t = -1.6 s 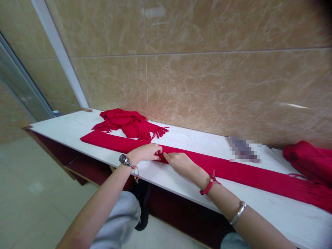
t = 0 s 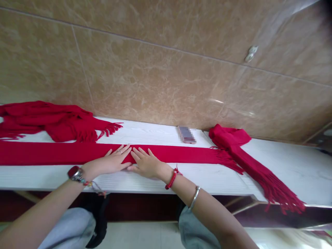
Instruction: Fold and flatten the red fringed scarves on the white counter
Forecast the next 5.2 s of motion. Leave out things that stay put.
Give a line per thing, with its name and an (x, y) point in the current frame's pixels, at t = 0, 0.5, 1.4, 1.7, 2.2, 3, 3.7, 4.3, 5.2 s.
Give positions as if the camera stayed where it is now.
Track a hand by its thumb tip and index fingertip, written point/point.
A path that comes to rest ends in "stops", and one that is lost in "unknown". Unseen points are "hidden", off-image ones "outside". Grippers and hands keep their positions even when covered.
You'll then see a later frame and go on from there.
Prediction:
red fringed scarf: (119, 154) (119, 154) (119, 154) (119, 154) (119, 154) (119, 154) (126, 152) (127, 152) (130, 154)
left hand: (128, 163)/(130, 148) (141, 159)/(136, 147) (182, 160)/(179, 147) (178, 161)/(175, 148) (161, 159)/(162, 149) (182, 162)/(184, 156) (185, 156)/(187, 158) (191, 159)/(190, 157) (160, 159)/(161, 149)
right hand: (127, 169)/(131, 152) (168, 167)/(168, 153) (192, 156)/(192, 145) (184, 155)/(182, 147) (205, 151)/(202, 146) (202, 160)/(196, 156) (204, 158)/(201, 160) (204, 158)/(200, 159) (183, 152)/(181, 145)

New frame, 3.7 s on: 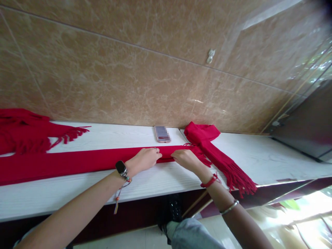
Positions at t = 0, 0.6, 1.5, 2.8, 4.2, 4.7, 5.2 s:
red fringed scarf: (93, 160) (95, 161) (102, 162) (102, 162) (102, 162) (93, 168) (91, 169)
left hand: (156, 157)/(159, 159) (161, 160)/(161, 158) (128, 165)/(130, 153) unknown
right hand: (175, 157)/(173, 159) (173, 157)/(171, 158) (155, 154)/(155, 146) outside outside outside outside

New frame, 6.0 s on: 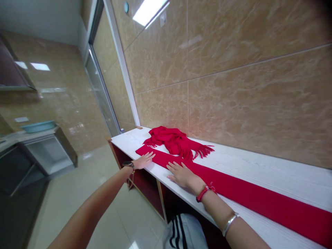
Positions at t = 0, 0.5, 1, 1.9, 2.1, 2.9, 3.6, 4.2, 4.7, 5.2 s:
red fringed scarf: (215, 180) (215, 180) (215, 180) (215, 180) (216, 179) (215, 177) (210, 172) (206, 171) (207, 173) (202, 168)
left hand: (152, 160)/(155, 156) (213, 170)/(213, 161) (225, 185)/(227, 175) unknown
right hand: (167, 175)/(167, 166) (225, 184)/(226, 169) outside outside outside outside outside outside/(306, 190) outside/(315, 199) (301, 208)/(285, 186)

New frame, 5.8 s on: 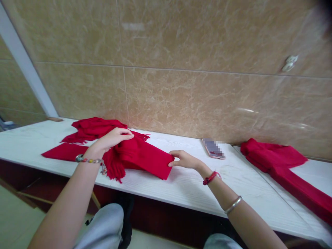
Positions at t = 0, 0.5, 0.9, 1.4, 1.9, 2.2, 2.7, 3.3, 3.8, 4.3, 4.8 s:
red fringed scarf: (137, 154) (167, 152) (160, 163) (154, 167) (164, 169) (164, 165) (165, 153) (173, 152) (180, 167) (180, 167) (177, 168)
left hand: (136, 137)/(134, 139) (150, 130)/(150, 132) (127, 138)/(123, 141) (162, 156)/(162, 152) (183, 154)/(177, 157) (178, 147)/(171, 151) (164, 140)/(161, 142) (167, 139)/(163, 141) (184, 148)/(181, 149) (152, 160)/(149, 156) (119, 159)/(119, 158)
right hand: (167, 165)/(168, 163) (214, 141)/(209, 132) (215, 181)/(206, 168) (199, 177)/(197, 173) (203, 171)/(194, 160) (212, 172)/(206, 166) (227, 181)/(217, 170) (267, 177)/(265, 175) (298, 160)/(295, 161) (201, 162)/(197, 158) (190, 165)/(187, 158)

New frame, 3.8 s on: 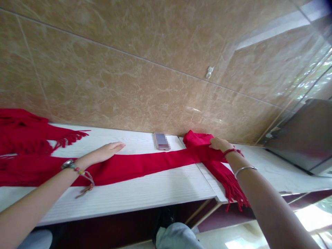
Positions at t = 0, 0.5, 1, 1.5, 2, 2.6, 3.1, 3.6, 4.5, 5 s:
red fringed scarf: (135, 166) (130, 167) (127, 169) (129, 168) (136, 165) (136, 165) (136, 165) (136, 165) (126, 166) (128, 165)
left hand: (124, 146)/(125, 148) (77, 169)/(75, 163) outside/(3, 177) outside outside/(12, 166) outside/(5, 166) outside/(1, 169) (34, 175)/(56, 161) (41, 181)/(81, 169) (34, 186)/(78, 172)
right hand: (211, 145)/(210, 146) (145, 159)/(143, 155) (135, 164)/(133, 157) (59, 194)/(59, 177) (59, 194)/(59, 177) (58, 195)/(58, 177) (79, 185)/(77, 169) (107, 177)/(102, 168) (119, 172)/(111, 171) (116, 176)/(111, 178)

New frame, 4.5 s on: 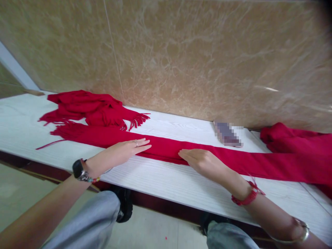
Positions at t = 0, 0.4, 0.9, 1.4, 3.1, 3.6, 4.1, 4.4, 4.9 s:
red fringed scarf: (182, 151) (184, 151) (191, 152) (185, 153) (180, 150) (196, 152) (203, 154) (205, 155) (206, 157)
left hand: (129, 152)/(152, 148) (125, 153)/(150, 150) (114, 146)/(129, 141) unknown
right hand: (188, 160)/(178, 156) (186, 164)/(178, 163) (163, 160)/(157, 155) (149, 155)/(141, 153) (191, 177)/(188, 156) (228, 167)/(218, 160) (236, 167)/(224, 160) (235, 172)/(223, 166) (244, 173)/(231, 161)

